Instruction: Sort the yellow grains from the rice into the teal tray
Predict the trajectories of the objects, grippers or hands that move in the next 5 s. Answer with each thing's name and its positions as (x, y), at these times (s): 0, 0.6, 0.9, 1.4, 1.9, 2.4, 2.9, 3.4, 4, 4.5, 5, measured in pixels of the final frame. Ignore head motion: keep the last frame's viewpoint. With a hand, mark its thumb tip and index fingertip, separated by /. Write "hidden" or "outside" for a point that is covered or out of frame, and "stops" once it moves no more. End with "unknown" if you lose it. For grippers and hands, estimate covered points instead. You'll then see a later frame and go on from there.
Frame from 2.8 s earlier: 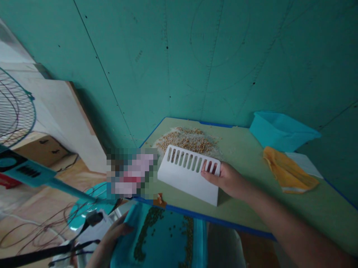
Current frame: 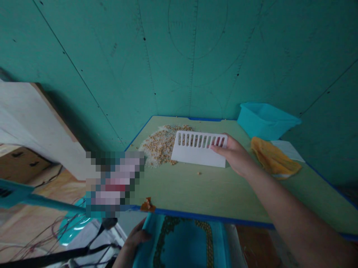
white slotted plastic scraper: (200, 149) (198, 151) (196, 152) (193, 154) (193, 155) (196, 155) (196, 158) (198, 159) (199, 165) (198, 166) (198, 169)
left hand: (147, 234)/(151, 223) (147, 236)/(152, 222) (147, 236)/(152, 222) (147, 236)/(154, 220) (148, 236)/(155, 217) (149, 236)/(156, 217) (148, 236)/(156, 214) (153, 236)/(157, 223) (151, 237)/(155, 223) (150, 237)/(152, 224) (149, 235)/(154, 221)
right hand: (212, 147)/(213, 142) (209, 148)/(210, 141) (209, 149)/(209, 143) (206, 152)/(207, 147) (207, 154)/(208, 148) (206, 150)/(207, 142) (206, 154)/(206, 146) (209, 152)/(209, 146) (212, 152)/(212, 147) (211, 153)/(211, 148) (209, 154)/(209, 150)

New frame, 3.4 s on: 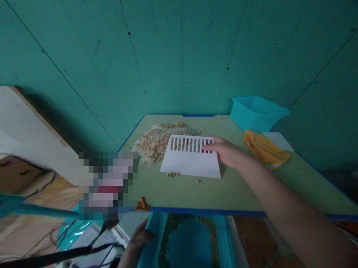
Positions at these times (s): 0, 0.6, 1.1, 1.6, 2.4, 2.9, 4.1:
white slotted plastic scraper: (191, 156) (193, 161) (192, 163) (192, 165) (190, 168) (190, 170) (194, 166)
teal tray with yellow grains: (187, 241) (187, 242) (184, 242) stops
left hand: (151, 234)/(155, 221) (149, 236)/(153, 222) (148, 236)/(149, 224) (147, 234)/(152, 220) (145, 234)/(147, 220) stops
right hand: (202, 148)/(201, 142) (204, 148)/(204, 143) (203, 149)/(204, 144) (202, 150)/(202, 146) (199, 152)/(199, 148) (199, 153)/(199, 149) (204, 150)/(203, 146)

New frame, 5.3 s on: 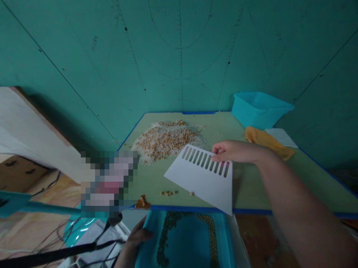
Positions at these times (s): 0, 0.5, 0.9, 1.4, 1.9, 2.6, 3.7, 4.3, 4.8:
white slotted plastic scraper: (203, 175) (194, 177) (189, 169) (187, 162) (184, 177) (184, 180) (184, 179) (185, 180) (185, 171)
left hand: (149, 232)/(152, 219) (140, 237)/(140, 225) (141, 236)/(141, 224) (142, 237)/(144, 221) (140, 239)/(143, 223) unknown
right hand: (210, 160)/(216, 161) (202, 161)/(206, 162) (202, 152)/(199, 149) (199, 143)/(197, 140) (194, 155)/(192, 154) (192, 163)/(189, 157) (194, 167)/(190, 156) (195, 166)/(190, 157) (195, 158)/(192, 148)

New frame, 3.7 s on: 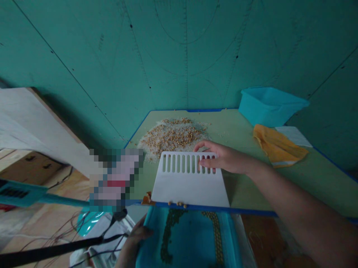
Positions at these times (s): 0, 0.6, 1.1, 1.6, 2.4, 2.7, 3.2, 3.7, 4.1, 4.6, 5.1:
white slotted plastic scraper: (190, 177) (190, 178) (190, 169) (197, 146) (187, 160) (191, 135) (195, 134) (193, 138) (190, 142) (188, 146) (187, 150)
right hand: (200, 165)/(195, 155) (200, 165)/(196, 155) (201, 156)/(197, 146) (210, 134)/(209, 128) (204, 167)/(197, 164) (207, 144)/(202, 136) (209, 141)/(206, 133) (209, 144)/(204, 137) (207, 147)/(203, 140) (206, 149)/(201, 142) (204, 152)/(200, 146)

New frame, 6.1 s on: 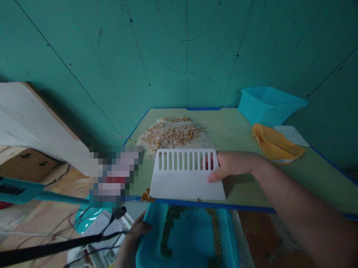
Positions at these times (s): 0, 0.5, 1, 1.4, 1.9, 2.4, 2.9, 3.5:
white slotted plastic scraper: (187, 173) (188, 175) (187, 176) (187, 174) (193, 130) (204, 123) (209, 126) (202, 131)
teal tray with yellow grains: (189, 234) (194, 235) (199, 236) (198, 236) (192, 235) stops
right hand: (211, 183)/(201, 179) (213, 187)/(200, 185) (211, 189)/(198, 185) (211, 186)/(199, 183) (210, 133)/(206, 131) (219, 126)/(218, 119) (225, 125)/(224, 123) (218, 130)/(218, 127)

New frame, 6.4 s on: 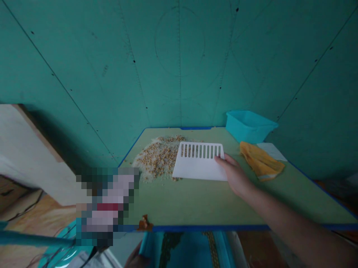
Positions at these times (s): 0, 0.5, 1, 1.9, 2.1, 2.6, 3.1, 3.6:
white slotted plastic scraper: (200, 161) (200, 161) (199, 163) (199, 163) (198, 163) (197, 166) (195, 169) (189, 182)
teal tray with yellow grains: hidden (188, 253) (188, 257) (189, 267) (190, 267) (188, 265) (184, 263) (179, 261)
right hand: (215, 157)/(214, 158) (214, 157)/(213, 158) (214, 158)/(212, 158) (214, 159)/(213, 160) (214, 159)/(213, 160) (212, 161)/(210, 161) (210, 168)/(208, 164) (207, 183)/(205, 177)

